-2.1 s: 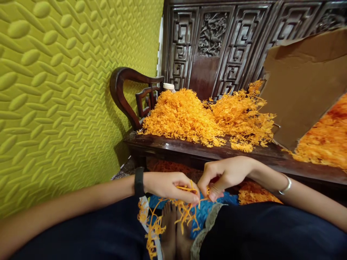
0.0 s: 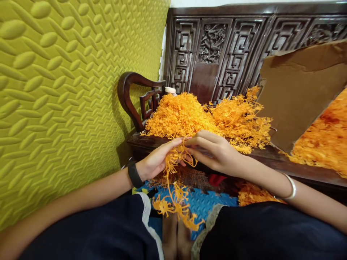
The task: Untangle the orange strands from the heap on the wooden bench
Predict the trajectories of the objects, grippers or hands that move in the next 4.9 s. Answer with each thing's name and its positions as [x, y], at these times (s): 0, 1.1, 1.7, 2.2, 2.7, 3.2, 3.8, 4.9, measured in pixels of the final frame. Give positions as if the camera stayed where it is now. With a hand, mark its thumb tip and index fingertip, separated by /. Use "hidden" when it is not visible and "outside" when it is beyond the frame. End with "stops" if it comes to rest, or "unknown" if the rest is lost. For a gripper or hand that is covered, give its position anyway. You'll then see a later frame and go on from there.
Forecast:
orange branching plastic strand: [173, 181] [182, 186] [178, 181] [175, 183] [180, 187] [171, 178] [187, 179] [187, 186]
left hand: [182, 141]/[194, 141] [184, 141]/[196, 136] [186, 144]/[193, 139] [187, 161]/[187, 168] [186, 169]/[180, 177] [180, 147]/[187, 154] [186, 139]/[194, 141] [191, 143]/[195, 150]
right hand: [192, 152]/[188, 149] [187, 152]/[192, 148] [193, 150]/[200, 155] [213, 164]/[218, 168] [216, 167]/[223, 173] [209, 140]/[211, 144] [214, 128]/[213, 126] [195, 151]/[195, 153]

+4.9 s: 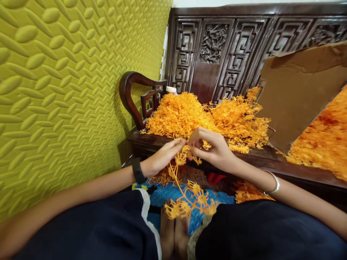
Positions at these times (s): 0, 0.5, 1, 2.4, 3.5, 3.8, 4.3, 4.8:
orange branching plastic strand: [183, 181] [180, 175] [176, 185] [183, 175] [176, 197] [162, 190] [180, 166] [173, 174]
left hand: [188, 141]/[191, 148] [189, 156]/[184, 163] [189, 176]/[184, 181] [183, 138]/[185, 143] [189, 193]/[180, 196] [173, 191]/[166, 193] [184, 156]/[184, 158] [184, 150]/[186, 150]
right hand: [191, 148]/[192, 150] [192, 149]/[191, 150] [195, 175]/[202, 175] [176, 158]/[183, 157] [194, 186]/[205, 186] [207, 159]/[214, 165] [204, 129]/[204, 127] [174, 177]/[178, 167]

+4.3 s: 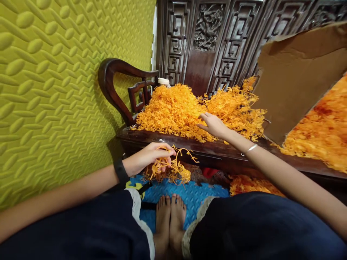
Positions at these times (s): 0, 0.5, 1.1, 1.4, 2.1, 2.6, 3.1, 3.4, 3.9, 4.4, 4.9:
orange branching plastic strand: [171, 165] [162, 175] [182, 164] [178, 165] [168, 175] [167, 170] [168, 194] [160, 173] [166, 152] [163, 157] [166, 177]
left hand: [175, 154]/[175, 156] [175, 147]/[177, 148] [181, 153]/[188, 145] [186, 167]/[185, 153] [182, 178]/[176, 175] [175, 174]/[172, 172] [179, 193]/[175, 195] [166, 169]/[162, 171] [161, 143]/[163, 143] [169, 149]/[167, 147] [174, 181]/[171, 179]
right hand: [198, 124]/[199, 121] [163, 179]/[167, 167] [176, 147]/[170, 149] [175, 147]/[169, 146] [174, 173]/[178, 166] [177, 170]/[178, 170] [194, 193]/[198, 193] [197, 160]/[198, 163] [199, 124]/[199, 123] [172, 158]/[181, 156] [178, 171]/[182, 175]

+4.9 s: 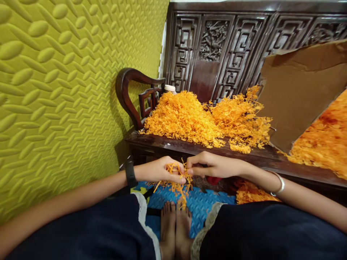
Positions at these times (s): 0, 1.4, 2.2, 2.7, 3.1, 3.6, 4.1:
orange branching plastic strand: [178, 181] [179, 163] [178, 190] [175, 173] [183, 156] [176, 160] [175, 179]
left hand: [186, 184]/[182, 183] [184, 153]/[184, 151] [186, 194]/[185, 196] [182, 171]/[182, 172] [185, 152]/[187, 151] [184, 168]/[183, 166] [186, 184]/[182, 186]
right hand: [190, 175]/[193, 179] [183, 165]/[188, 165] [197, 188]/[203, 190] [202, 134]/[207, 138] [196, 125]/[202, 129] [190, 166]/[197, 170] [221, 184]/[231, 189]

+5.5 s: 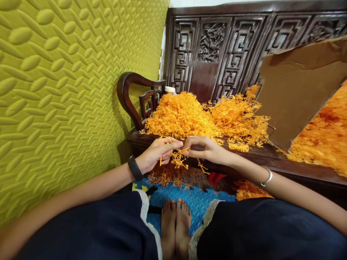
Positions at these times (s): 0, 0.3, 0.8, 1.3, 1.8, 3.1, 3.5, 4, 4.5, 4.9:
orange branching plastic strand: [179, 157] [175, 167] [177, 191] [180, 160] [181, 154] [178, 150] [175, 150] [180, 162] [190, 146] [192, 145]
left hand: [183, 145]/[181, 148] [189, 168]/[179, 171] [191, 200]/[177, 200] [184, 153]/[180, 158] [182, 142]/[182, 149] [185, 150]/[181, 154] [172, 141]/[166, 150] [172, 152]/[162, 155] [170, 132]/[177, 123] [169, 139]/[174, 130]
right hand: [185, 156]/[185, 156] [186, 160]/[189, 163] [220, 189]/[228, 191] [199, 134]/[198, 126] [182, 163]/[185, 157] [193, 150]/[196, 152] [207, 131]/[209, 129] [197, 135]/[195, 138] [192, 145]/[190, 142] [202, 140]/[202, 139]

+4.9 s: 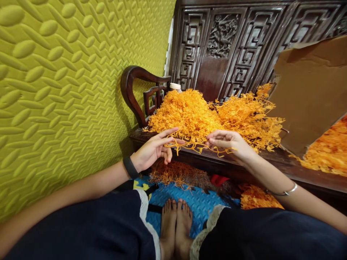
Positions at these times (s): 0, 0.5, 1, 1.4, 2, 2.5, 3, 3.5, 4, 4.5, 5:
orange branching plastic strand: [198, 146] [222, 144] [231, 138] [196, 172] [179, 198] hidden hidden hidden hidden hidden hidden
left hand: [173, 139]/[179, 129] [168, 143]/[168, 129] [166, 144]/[167, 131] [165, 142]/[168, 132] [163, 142]/[166, 133] [164, 142]/[167, 132] [163, 141]/[168, 131] [158, 140]/[163, 132] [198, 163]/[199, 165] [236, 103]/[236, 93] [242, 101]/[230, 91]
right hand: [210, 142]/[208, 140] [219, 136]/[218, 134] [224, 137]/[222, 136] [207, 168]/[201, 171] [201, 199]/[190, 190] [208, 222]/[197, 221] [210, 246]/[198, 242] [208, 243]/[201, 246] [205, 145]/[198, 147] [238, 99]/[240, 94] [256, 72]/[263, 73]

